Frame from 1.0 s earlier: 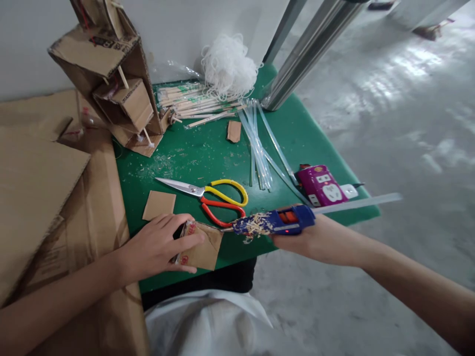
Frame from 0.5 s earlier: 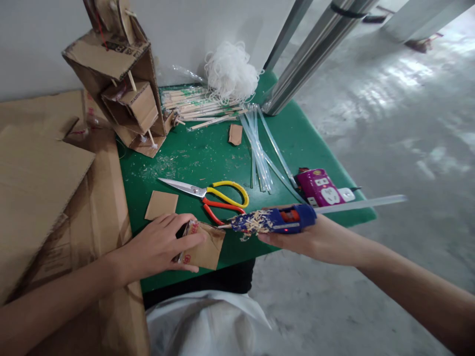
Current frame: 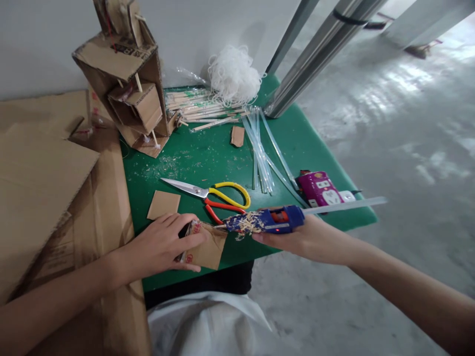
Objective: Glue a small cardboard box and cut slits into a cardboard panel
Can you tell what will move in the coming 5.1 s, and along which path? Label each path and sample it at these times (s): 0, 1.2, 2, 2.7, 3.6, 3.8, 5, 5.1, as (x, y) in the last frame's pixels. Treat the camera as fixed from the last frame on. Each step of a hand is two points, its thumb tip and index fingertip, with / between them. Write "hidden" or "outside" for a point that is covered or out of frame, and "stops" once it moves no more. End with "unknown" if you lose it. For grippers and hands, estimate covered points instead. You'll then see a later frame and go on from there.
blue hot glue gun: (269, 221) (259, 218) (261, 216) (266, 217) (273, 220) (274, 220) (284, 221) (284, 222)
right hand: (253, 234)/(249, 239) (248, 232)/(258, 240) (257, 237)/(276, 238) (262, 235)/(282, 239) (267, 238)/(291, 235) (270, 237)/(291, 238) (278, 240)/(300, 237) (279, 241)/(300, 237)

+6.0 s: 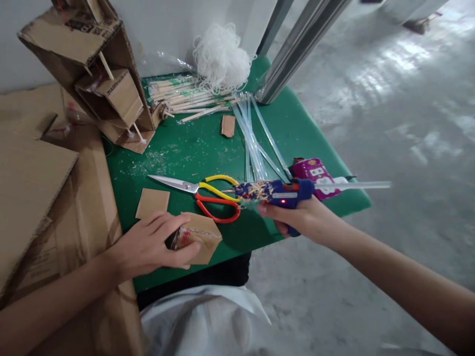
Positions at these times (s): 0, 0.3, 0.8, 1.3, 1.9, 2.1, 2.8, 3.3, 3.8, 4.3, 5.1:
blue hot glue gun: (278, 194) (281, 179) (285, 178) (307, 150) (311, 109) (300, 115) (283, 127) stops
small cardboard box: (198, 238) (197, 233) (194, 233) (192, 229) (189, 226) (189, 227) (188, 221) (158, 192) (163, 207) stops
left hand: (185, 248)/(195, 241) (188, 248)/(189, 231) (185, 248)/(189, 236) unknown
right hand: (254, 207)/(274, 225) (255, 191)/(262, 201) (257, 190)/(265, 201) (289, 170)/(286, 173) (301, 113)/(299, 126) (290, 120)/(295, 129) (256, 147)/(264, 150) (163, 215)/(167, 209) (180, 217)/(188, 217) (178, 215)/(183, 213) (175, 214)/(182, 210)

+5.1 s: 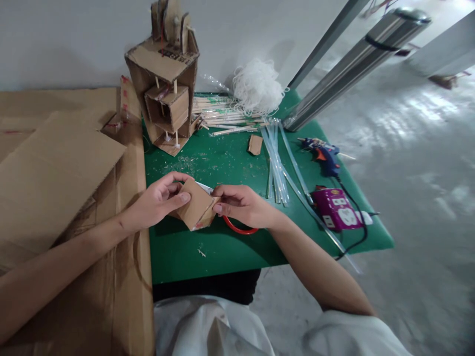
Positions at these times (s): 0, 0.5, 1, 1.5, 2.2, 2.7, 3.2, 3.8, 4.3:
small cardboard box: (197, 205) (205, 205) (211, 194) (214, 189) (217, 185) (219, 183) (218, 182) (218, 175) (217, 178)
left hand: (192, 195)/(191, 184) (196, 204)/(187, 191) (192, 193)/(191, 173) (197, 213)/(194, 182) (199, 221)/(196, 173) (200, 218)/(197, 211) (201, 219)/(198, 223) (203, 242)/(208, 246) (191, 198)/(188, 181)
right hand: (211, 210)/(213, 209) (217, 202)/(215, 195) (222, 185)/(220, 181) (227, 174)/(225, 169) (233, 173)/(229, 167) (236, 172)/(230, 164) (236, 171)/(231, 164) (236, 165)/(234, 162) (235, 169)/(235, 165)

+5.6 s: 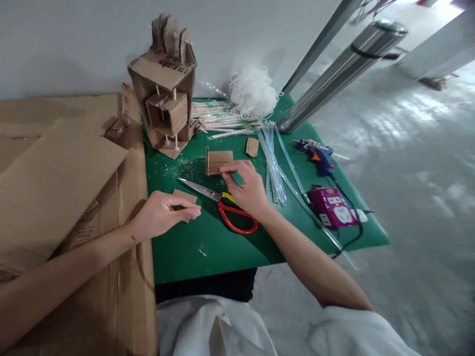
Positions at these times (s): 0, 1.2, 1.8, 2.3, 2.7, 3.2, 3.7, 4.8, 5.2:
small cardboard box: (219, 162) (219, 162) (219, 162) (219, 162) (216, 162) (202, 166) (201, 165) (191, 203) (187, 200)
flat cardboard square: (183, 203) (183, 203) (183, 210) (183, 211) (185, 208) (186, 213) (183, 208) (180, 196) (171, 196)
left hand: (201, 210)/(199, 212) (200, 210)/(203, 185) (195, 222)/(195, 202) (186, 225)/(192, 208) (187, 222)/(199, 203) (185, 226)/(202, 201) (188, 218)/(195, 212) (186, 189)/(181, 181) (181, 181)/(172, 181)
right hand: (226, 174)/(220, 174) (194, 213)/(194, 215) (283, 280)/(283, 288) (290, 264)/(279, 263) (222, 170)/(222, 166) (201, 179)/(206, 178) (200, 183)/(205, 187) (180, 215)/(189, 219) (183, 213)/(185, 215)

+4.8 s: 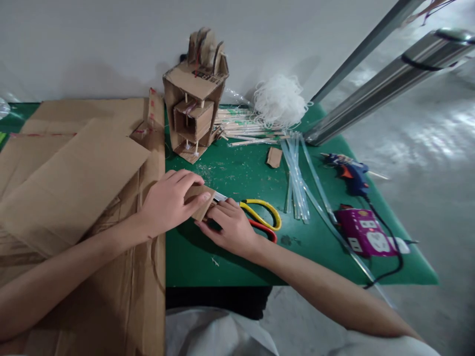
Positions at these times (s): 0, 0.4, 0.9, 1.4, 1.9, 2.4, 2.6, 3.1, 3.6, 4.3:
small cardboard box: (209, 209) (206, 205) (195, 212) (197, 212) stops
left hand: (206, 194)/(201, 186) (202, 186)/(192, 185) (194, 177)/(196, 178) (198, 182)/(202, 182) (196, 186)/(201, 186) stops
right hand: (197, 219)/(206, 224) (200, 218)/(202, 220) (200, 215)/(208, 224) (204, 212)/(209, 217) (205, 213)/(214, 218) (205, 214)/(214, 218) (206, 215)/(211, 213) (204, 213)/(214, 218) (204, 213)/(214, 217) (203, 214)/(211, 215)

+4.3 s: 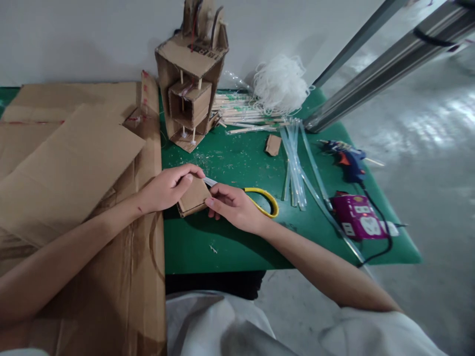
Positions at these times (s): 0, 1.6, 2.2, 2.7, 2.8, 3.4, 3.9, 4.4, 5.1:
blue hot glue gun: (349, 157) (379, 144) (250, 160) (250, 155) (251, 155) (250, 154) (250, 155) (248, 156) (248, 173)
small cardboard box: (194, 205) (193, 203) (189, 205) (188, 205) (188, 205) (187, 203) stops
flat cardboard square: (194, 194) (188, 191) (183, 194) stops
left hand: (193, 176)/(203, 178) (174, 204)/(194, 169) (177, 212)/(183, 180) (177, 208)/(183, 180) (178, 208)/(186, 181) (181, 209)/(190, 193) (182, 213)/(182, 197) (183, 213)/(177, 202) (183, 214)/(179, 212)
right hand: (201, 203)/(209, 204) (341, 172)/(357, 173) (237, 187)/(259, 177) (237, 177)/(254, 168) (237, 177)/(254, 168) (239, 176)/(256, 167) (238, 177)/(255, 168) (236, 178)/(255, 169) (236, 191)/(250, 178)

